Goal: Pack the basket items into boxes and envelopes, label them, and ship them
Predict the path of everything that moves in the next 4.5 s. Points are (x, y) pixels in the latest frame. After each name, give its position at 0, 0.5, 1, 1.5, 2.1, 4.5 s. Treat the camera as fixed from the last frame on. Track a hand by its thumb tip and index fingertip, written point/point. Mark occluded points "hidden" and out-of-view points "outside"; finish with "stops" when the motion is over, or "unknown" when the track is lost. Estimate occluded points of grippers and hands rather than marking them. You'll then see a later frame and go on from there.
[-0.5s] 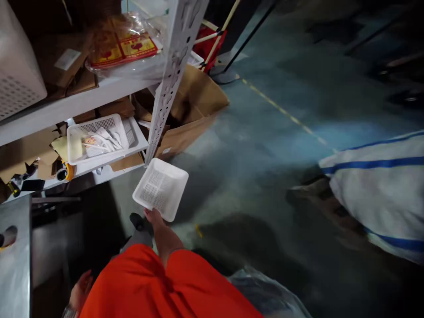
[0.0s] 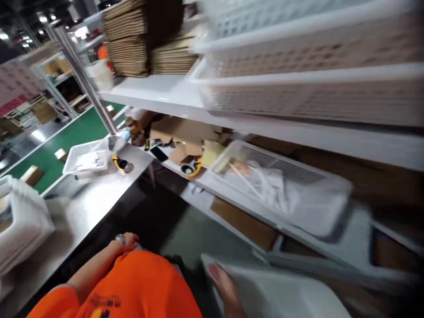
white bubble envelope: hidden (81, 161) (83, 158) (86, 177) (91, 202) (92, 199)
left hand: (136, 245)/(139, 242) (111, 211)/(115, 210) (99, 207)/(101, 210) (83, 184)/(76, 184) (97, 211)/(89, 213) (100, 196)/(91, 195)

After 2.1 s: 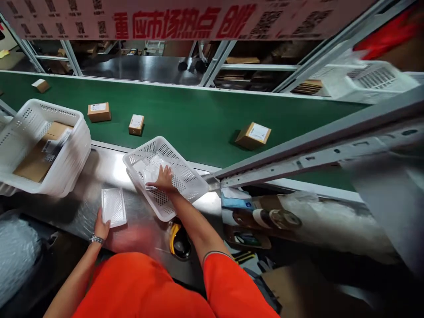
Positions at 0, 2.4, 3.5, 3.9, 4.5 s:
small white product packet: (153, 170) hidden (127, 242) (130, 233) (133, 222)
left hand: (109, 220)/(104, 207) (125, 217)/(120, 200) (125, 225)/(124, 222) (116, 221)/(119, 215) (119, 216)/(120, 211)

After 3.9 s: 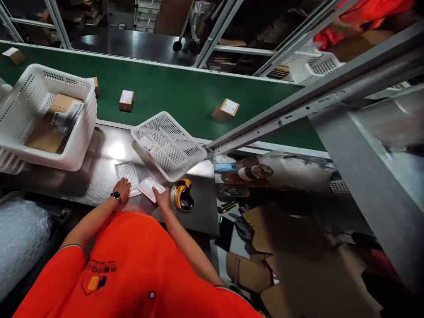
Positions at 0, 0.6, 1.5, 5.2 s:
white bubble envelope: (127, 178) (124, 175) (123, 179) (140, 180)
small white product packet: (145, 199) (145, 190) (137, 196) (142, 204)
left hand: (128, 192)/(130, 187) (130, 187)/(130, 184) (132, 184)/(132, 184) (145, 197)/(140, 195)

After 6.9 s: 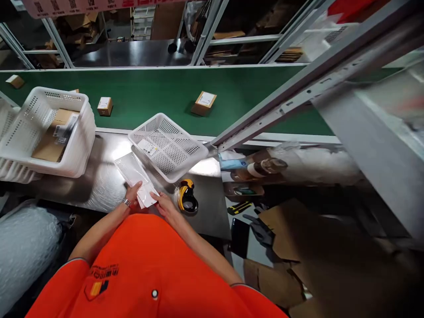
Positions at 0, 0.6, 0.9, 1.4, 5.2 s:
left hand: (142, 180)/(140, 182) (133, 173)/(143, 173) (131, 172)/(140, 173) (129, 172)/(140, 173) (146, 188)/(134, 180)
right hand: (148, 193)/(152, 191) (144, 191)/(145, 192) (142, 192)/(143, 190) (140, 190)/(142, 188) (152, 187)/(153, 189)

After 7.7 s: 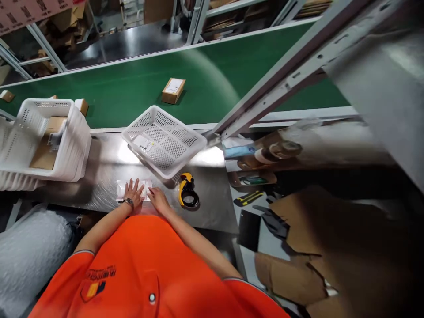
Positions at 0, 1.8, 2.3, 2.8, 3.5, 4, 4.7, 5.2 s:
white bubble envelope: (134, 190) (141, 185) (137, 186) (135, 187) (134, 192) (135, 184) stops
white shipping label: (142, 143) (142, 143) (142, 143) (142, 143) (142, 143) (142, 143) (144, 146) (134, 163)
left hand: (142, 197)/(143, 185) (142, 197)/(144, 179) (144, 198)/(147, 179) (141, 198)/(145, 179) (130, 193)/(126, 180) (126, 183)/(131, 172) (119, 204)/(120, 194) (119, 172)/(123, 167)
right hand: (146, 196)/(148, 195) outside (152, 193)/(150, 188) (147, 194)/(145, 189) (140, 198)/(143, 184) (143, 189)/(143, 180) (147, 149)/(151, 146) (148, 169)/(145, 169)

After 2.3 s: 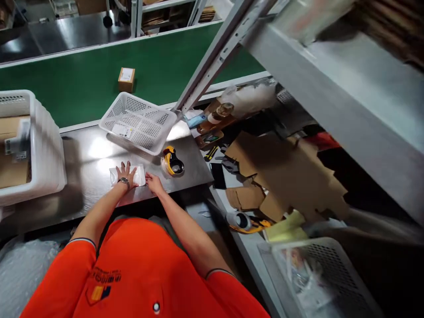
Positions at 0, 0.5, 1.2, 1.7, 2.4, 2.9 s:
white shipping label: (122, 131) (122, 131) (122, 131) (122, 131) (123, 136) (126, 150)
left hand: (138, 185)/(135, 167) (136, 186)/(134, 167) (124, 185)/(116, 174) (117, 177)/(118, 164) (117, 199)/(114, 190) (110, 165)/(111, 159)
right hand: (144, 178)/(141, 174) (140, 181)/(136, 176) (135, 186)/(132, 172) (138, 175)/(134, 167) (126, 139)/(129, 135) (139, 153)/(135, 154)

